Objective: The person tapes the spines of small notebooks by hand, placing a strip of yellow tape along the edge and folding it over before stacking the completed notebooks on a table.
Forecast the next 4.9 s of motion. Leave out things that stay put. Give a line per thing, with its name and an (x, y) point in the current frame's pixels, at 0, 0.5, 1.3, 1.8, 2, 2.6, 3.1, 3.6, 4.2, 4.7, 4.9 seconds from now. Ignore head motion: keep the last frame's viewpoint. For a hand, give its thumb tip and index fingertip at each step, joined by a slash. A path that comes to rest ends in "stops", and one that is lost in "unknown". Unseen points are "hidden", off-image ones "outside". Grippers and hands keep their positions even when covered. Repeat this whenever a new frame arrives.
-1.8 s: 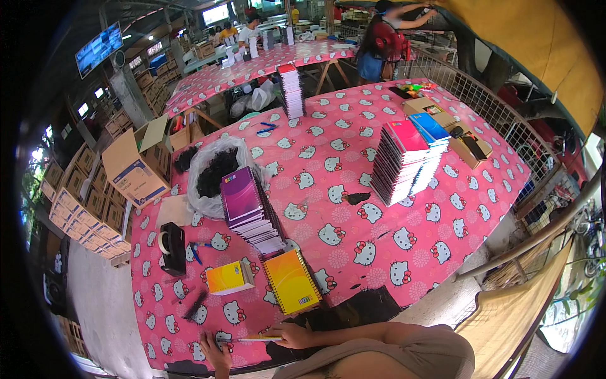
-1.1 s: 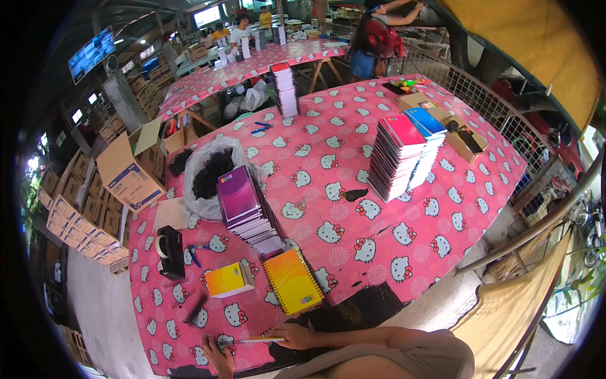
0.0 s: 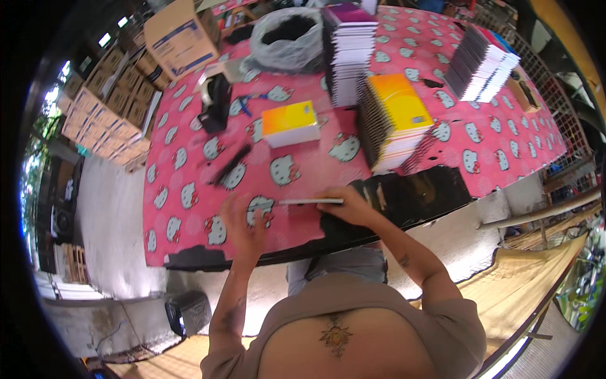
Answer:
yellow-orange notebook: (312, 201) (313, 198) (322, 198) (319, 202) (314, 195) (310, 198) (323, 195) (327, 201) (329, 205) (385, 130) (398, 83)
black spiral coil: (260, 206) (272, 193) (272, 177) (268, 186) (285, 191) (291, 196) (297, 194) (305, 201) (328, 200) (413, 119) (421, 80)
left hand: (260, 210)/(247, 195) (287, 203)/(280, 189) (326, 242)/(306, 207) (323, 230)/(299, 194) (324, 212)/(295, 173) (337, 229)/(320, 191) (324, 203)/(318, 181) (327, 209)/(324, 195) (324, 210)/(324, 202) (378, 117)/(391, 91) (393, 67)/(400, 52)
right hand: (319, 208)/(313, 198) (315, 205)/(309, 194) (326, 206)/(321, 197) (318, 215)/(312, 204) (315, 207)/(307, 196) (320, 211)/(313, 198) (316, 207)/(311, 199) (320, 209)/(315, 195) (335, 204)/(340, 197) (396, 137)/(399, 106) (412, 81)/(414, 62)

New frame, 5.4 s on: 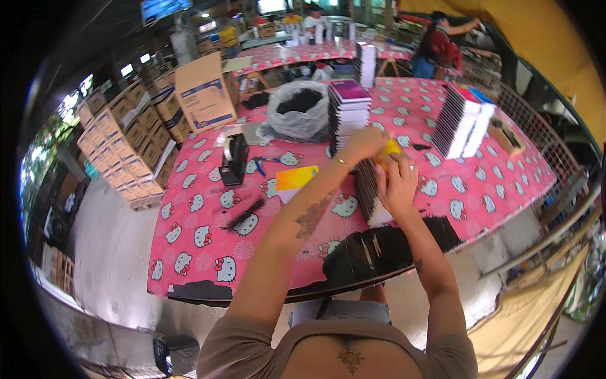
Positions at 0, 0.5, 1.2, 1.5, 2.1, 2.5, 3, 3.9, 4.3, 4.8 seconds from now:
yellow-orange notebook: (296, 177) (296, 177) (296, 177) (293, 178) (319, 237) (320, 240) (317, 241) (313, 249) (317, 248) (318, 248)
black spiral coil: hidden hidden hidden hidden hidden (235, 216) (282, 252) (271, 246) (275, 246) (263, 246)
left hand: (395, 138)/(378, 142) (390, 134)/(372, 145) (381, 135)/(377, 132) (299, 188)/(297, 180) (306, 238)/(299, 217) (248, 217)/(243, 208) (296, 249)/(295, 235) (283, 246)/(282, 240) (287, 245)/(287, 239) (289, 244)/(288, 236)
right hand: (381, 166)/(384, 159) (370, 172)/(375, 166) (373, 175)/(375, 168) (369, 173)/(373, 162) (328, 240)/(331, 226) (327, 244)/(326, 235) (329, 246)/(323, 237) (325, 253)/(318, 244) stops

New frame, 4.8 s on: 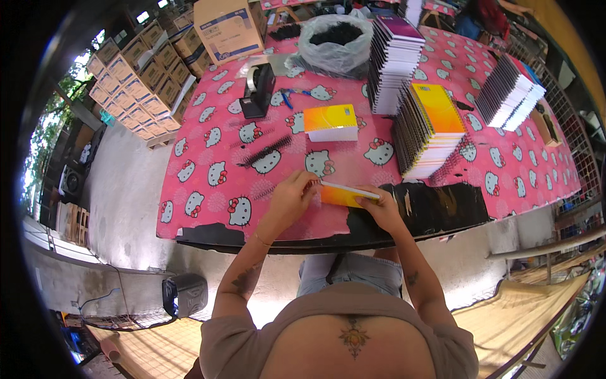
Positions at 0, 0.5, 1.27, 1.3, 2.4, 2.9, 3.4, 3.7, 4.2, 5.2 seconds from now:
yellow-orange notebook: (348, 195) (349, 197) (355, 199) (356, 199) (361, 195) (360, 194) (365, 202) (357, 205) (357, 207) (434, 84)
black spiral coil: (287, 186) (281, 184) (299, 180) (298, 180) (319, 182) (338, 187) (360, 193) (356, 193) (359, 195) (455, 76)
left hand: (317, 187)/(317, 177) (338, 198)/(330, 168) (352, 204)/(339, 169) (352, 202)/(338, 166) (366, 219)/(357, 181) (358, 202)/(359, 185) (360, 199)/(360, 192) (353, 197)/(353, 190) (353, 201)/(356, 192) (407, 108)/(420, 100)
right hand: (357, 200)/(353, 191) (359, 199)/(356, 191) (361, 197)/(358, 187) (360, 197)/(356, 188) (351, 201)/(347, 191) (351, 200)/(347, 192) (369, 199)/(370, 190) (362, 197)/(363, 188) (365, 201)/(363, 197) (459, 143)/(475, 127)

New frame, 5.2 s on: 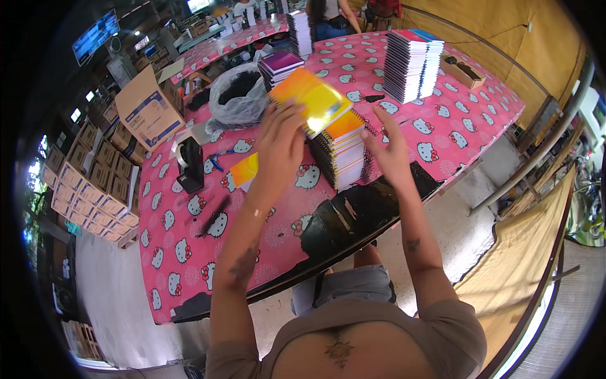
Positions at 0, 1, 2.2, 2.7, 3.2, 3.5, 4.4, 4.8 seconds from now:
yellow-orange notebook: (311, 100) (329, 115) stops
yellow-orange notebook: (244, 170) (284, 198) (291, 219) (293, 226) (294, 224) (295, 228) (298, 229) (298, 234)
black spiral coil: hidden hidden (254, 237) (248, 232) (249, 219) (255, 228) (252, 226) (262, 233)
left hand: (296, 132)/(302, 121) (272, 200)/(274, 191) (262, 228)/(259, 223) (263, 228)/(262, 220) (275, 227)/(270, 214) (273, 226)/(271, 218) (295, 244)/(274, 217) (295, 231)/(269, 201)
right hand: (362, 136)/(371, 114) (322, 209)/(320, 188) (303, 219)/(296, 212) (304, 223)/(297, 217) (303, 220)/(297, 212) (303, 225)/(296, 217) (299, 229)/(294, 220) (298, 233)/(293, 226)

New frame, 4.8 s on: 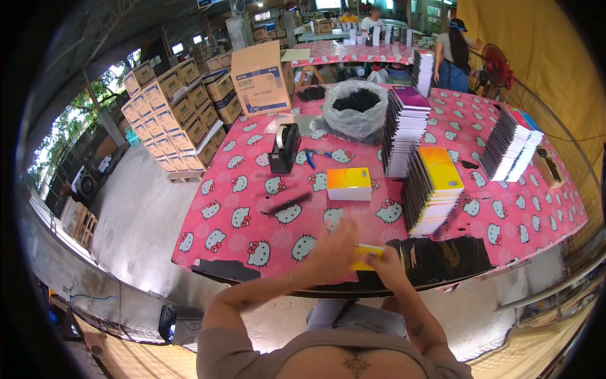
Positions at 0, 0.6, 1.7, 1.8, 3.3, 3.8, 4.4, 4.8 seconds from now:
yellow-orange notebook: (363, 257) (365, 244) (368, 251) (369, 253) (440, 165) stops
yellow-orange notebook: (348, 178) (348, 178) (348, 178) (348, 178) (349, 177) (367, 250) stops
black spiral coil: (331, 241) (344, 235) (367, 244) (368, 245) hidden hidden hidden hidden
left hand: (360, 253)/(352, 217) (370, 271)/(366, 236) (367, 250)/(368, 242) (366, 252)/(367, 244) (337, 196)/(343, 187) (322, 211)/(323, 204) (328, 233)/(328, 224) (332, 244)/(334, 238)
right hand: (360, 256)/(358, 248) (361, 250)/(359, 238) (381, 250)/(380, 247) (380, 249)/(380, 247) (407, 242)/(407, 232) (372, 253)/(378, 243) (369, 252)/(369, 245) (369, 251)/(370, 244)

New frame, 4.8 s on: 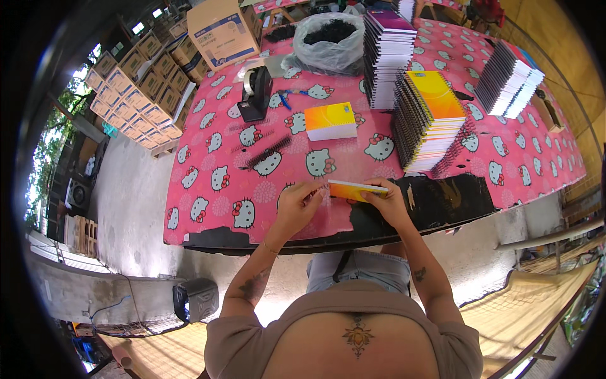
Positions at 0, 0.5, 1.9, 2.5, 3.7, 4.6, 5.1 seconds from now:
yellow-orange notebook: (357, 190) (357, 193) (360, 206) (364, 204) (356, 193) (362, 199) (369, 202)
black spiral coil: (312, 194) (310, 186) (318, 192) (311, 187) (321, 180) (338, 191) (363, 194)
left hand: (320, 192)/(321, 184) (325, 187)/(327, 178) (333, 196)/(332, 183) (341, 204)/(330, 171) (360, 206)/(344, 166) (371, 225)/(362, 185) (363, 198)/(364, 191)
right hand: (362, 194)/(362, 186) (362, 195)/(362, 187) (363, 207)/(362, 198) (357, 201)/(357, 193) (354, 197)/(350, 187) (356, 204)/(354, 195) (367, 203)/(368, 193)

